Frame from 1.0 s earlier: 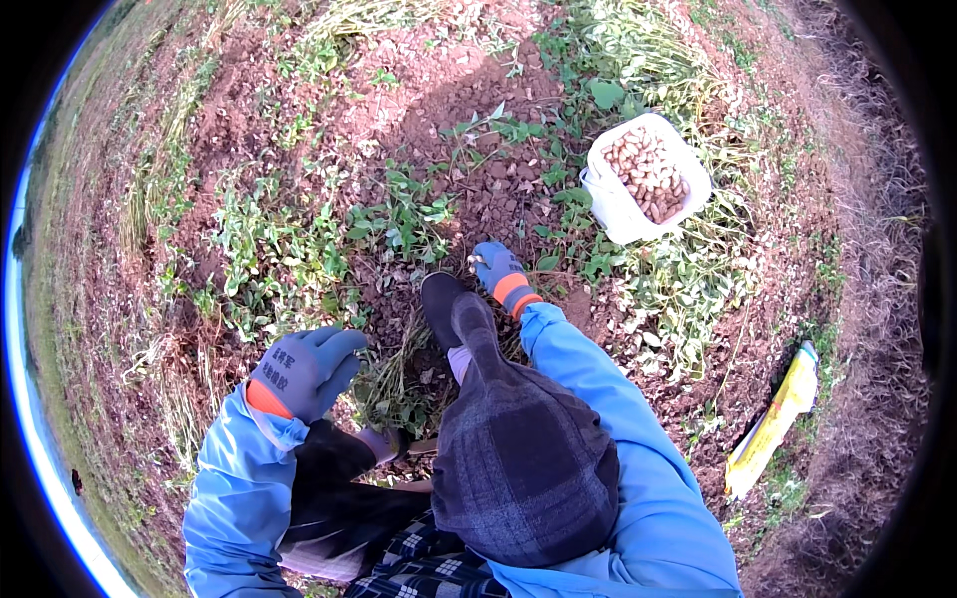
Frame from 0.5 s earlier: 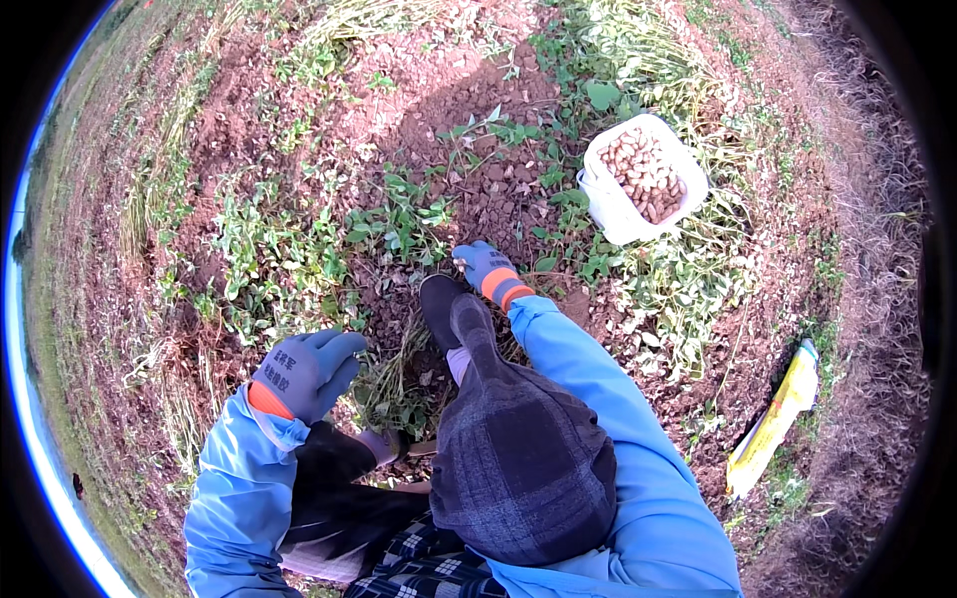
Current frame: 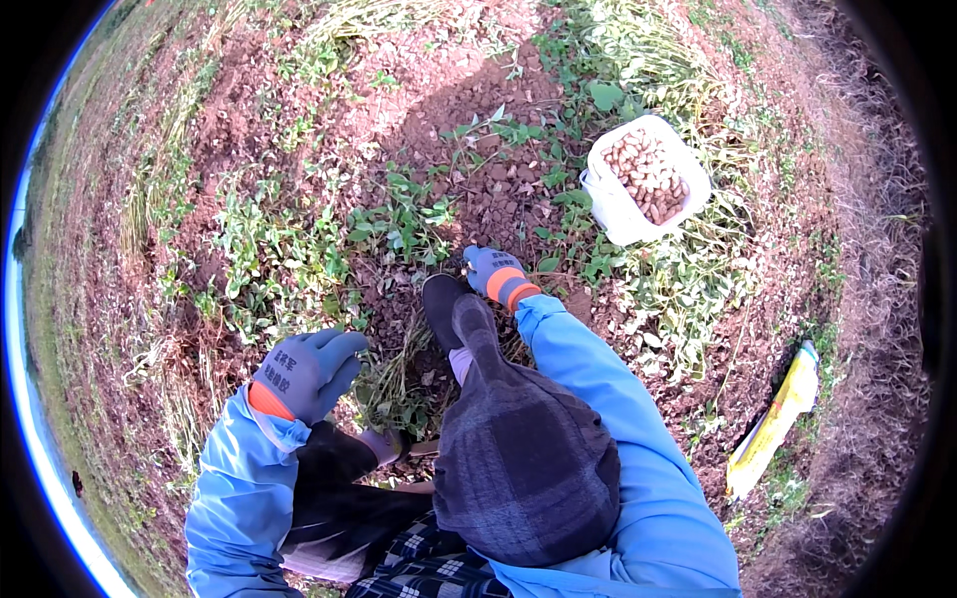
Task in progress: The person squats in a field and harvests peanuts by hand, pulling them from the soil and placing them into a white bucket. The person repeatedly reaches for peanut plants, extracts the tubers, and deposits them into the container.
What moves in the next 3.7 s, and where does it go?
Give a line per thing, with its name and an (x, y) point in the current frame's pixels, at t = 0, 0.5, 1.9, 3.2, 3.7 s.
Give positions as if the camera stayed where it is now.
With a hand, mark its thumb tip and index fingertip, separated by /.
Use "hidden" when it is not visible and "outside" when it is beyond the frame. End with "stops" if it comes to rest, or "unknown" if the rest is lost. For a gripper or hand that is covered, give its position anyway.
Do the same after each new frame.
small handful of peanuts: (468, 266) (498, 278) (486, 298) hidden hidden
left hand: (358, 365)/(362, 341) (353, 367)/(359, 341) (355, 365)/(361, 344) (363, 362)/(363, 349) (424, 364)/(402, 328)
right hand: (470, 273)/(469, 257) (488, 282)/(480, 277) (471, 297)/(476, 296) (662, 169)/(667, 169) (660, 229)/(665, 220)

